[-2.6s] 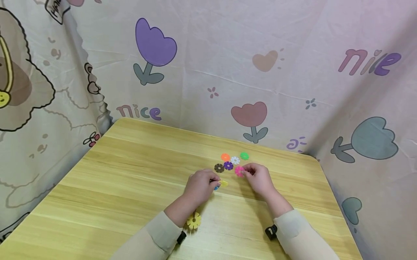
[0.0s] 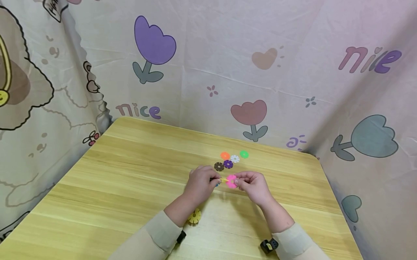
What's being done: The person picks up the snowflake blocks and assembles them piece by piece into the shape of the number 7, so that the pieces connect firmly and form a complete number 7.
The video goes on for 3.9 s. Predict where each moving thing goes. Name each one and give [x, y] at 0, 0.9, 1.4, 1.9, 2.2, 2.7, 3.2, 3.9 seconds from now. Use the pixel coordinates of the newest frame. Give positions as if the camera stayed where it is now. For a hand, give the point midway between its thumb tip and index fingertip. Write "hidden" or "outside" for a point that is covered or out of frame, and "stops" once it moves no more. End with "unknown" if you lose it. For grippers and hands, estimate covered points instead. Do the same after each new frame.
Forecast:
right hand: [231, 181] [230, 179] [237, 172] [243, 162] [243, 157] stops

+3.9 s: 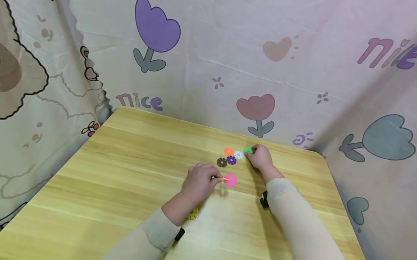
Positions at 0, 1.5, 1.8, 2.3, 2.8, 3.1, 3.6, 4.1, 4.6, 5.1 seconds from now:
multicolored snowflake block assembly: [193, 213] [192, 213] [192, 213] [193, 213] [192, 213] [192, 213] [191, 212] [191, 169] [186, 173] [183, 173]
green snowflake block: [248, 151] [243, 174] [240, 176] [239, 177] [239, 178] [238, 177] [236, 177] [233, 174] [230, 177] [227, 178]
left hand: [218, 181] [217, 177] [216, 176] [217, 177] [217, 177] [217, 177] [217, 176] [226, 175] [223, 177] [220, 177]
right hand: [246, 151] [242, 175] [239, 178] [237, 179] [236, 179] [235, 180] [233, 179] [231, 177] [226, 180] [241, 157]

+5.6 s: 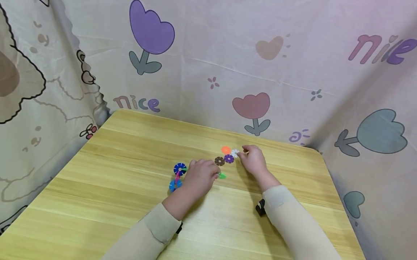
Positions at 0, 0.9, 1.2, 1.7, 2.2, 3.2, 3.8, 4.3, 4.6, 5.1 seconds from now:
white snowflake block: [236, 153] [234, 153] [235, 152] [236, 152] [240, 156] [234, 174] [231, 174] [230, 173] stops
right hand: [237, 150] [234, 154] [234, 153] [235, 153] [239, 155] [233, 172] [230, 172] stops

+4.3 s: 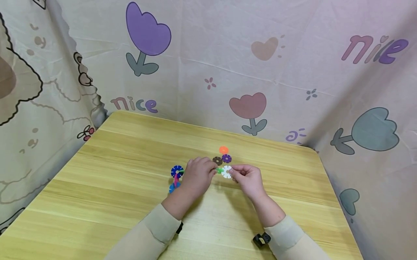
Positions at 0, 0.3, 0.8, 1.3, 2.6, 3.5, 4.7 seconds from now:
white snowflake block: [227, 172] [227, 171] [225, 171] [222, 171] [220, 175] [219, 174] [218, 171]
purple snowflake block: [226, 158] [226, 158] [226, 158] [226, 158] [226, 158] [228, 161] [230, 169]
right hand: [227, 171] [226, 170] [225, 172] [228, 164] [223, 159] [227, 161] [229, 172]

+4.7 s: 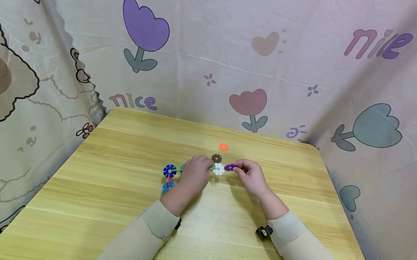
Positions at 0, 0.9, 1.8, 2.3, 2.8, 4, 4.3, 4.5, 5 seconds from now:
multicolored snowflake block assembly: [170, 172] [171, 169] [166, 165] [161, 157] [159, 157] [159, 159] [158, 160] stops
purple snowflake block: [230, 167] [229, 168] [226, 165] [219, 166] stops
orange snowflake block: [223, 147] [223, 147] [223, 147] [223, 147] [223, 147] [226, 147] [227, 151] [230, 152] [233, 157]
left hand: [209, 169] [211, 168] [219, 165] [212, 165] stops
right hand: [229, 169] [228, 170] [222, 168] [225, 151] [223, 146] [223, 149] [227, 149] [229, 150] [231, 157]

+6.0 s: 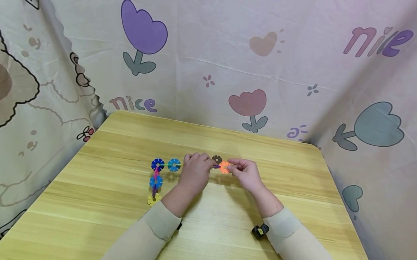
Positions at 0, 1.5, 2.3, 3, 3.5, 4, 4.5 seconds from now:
brown snowflake block: [217, 159] [217, 159] [217, 159] [217, 158] [221, 159] [232, 161] [234, 170]
right hand: [224, 166] [225, 158] [215, 160] [214, 159] [220, 159] [232, 162] [235, 172]

